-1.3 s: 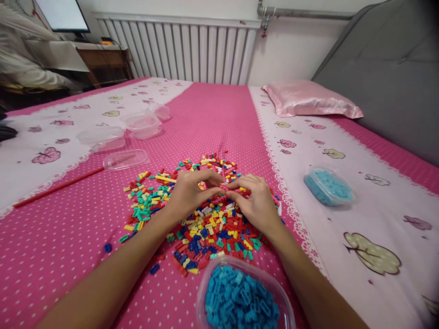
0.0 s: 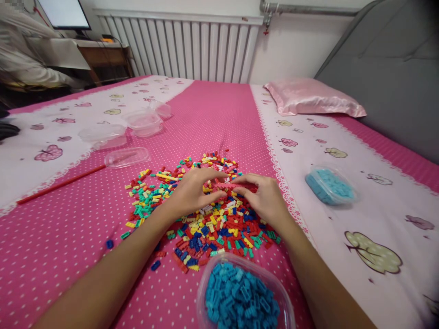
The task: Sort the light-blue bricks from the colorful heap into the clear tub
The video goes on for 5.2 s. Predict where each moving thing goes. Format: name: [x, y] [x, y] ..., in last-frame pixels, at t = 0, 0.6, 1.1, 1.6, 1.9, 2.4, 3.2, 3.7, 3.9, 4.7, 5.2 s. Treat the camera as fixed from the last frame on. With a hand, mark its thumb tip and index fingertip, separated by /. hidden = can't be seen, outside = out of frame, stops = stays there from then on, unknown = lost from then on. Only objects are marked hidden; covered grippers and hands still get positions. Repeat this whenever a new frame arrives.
pink brick strip: [226, 186] [231, 181] [228, 185] [229, 177] [248, 168] [244, 182] [238, 186] [235, 191] [236, 188] [234, 186] [235, 190]
left hand: [227, 193]/[228, 181] [227, 187]/[227, 180] [228, 186]/[228, 184] [224, 183]/[225, 175] [225, 194]/[220, 186] [224, 200]/[222, 194] [223, 180]/[226, 176] [223, 183]/[229, 172] [225, 184]/[225, 178] [229, 180]/[224, 187] [229, 185]/[224, 190]
right hand: [234, 187]/[230, 184] [241, 178]/[238, 173] [231, 185]/[230, 183] [239, 178]/[237, 175] [259, 169]/[258, 166] [248, 182]/[247, 180] [235, 189]/[231, 173] [227, 186]/[229, 180] [230, 183]/[231, 178] [230, 181]/[235, 177] [228, 187]/[234, 180]

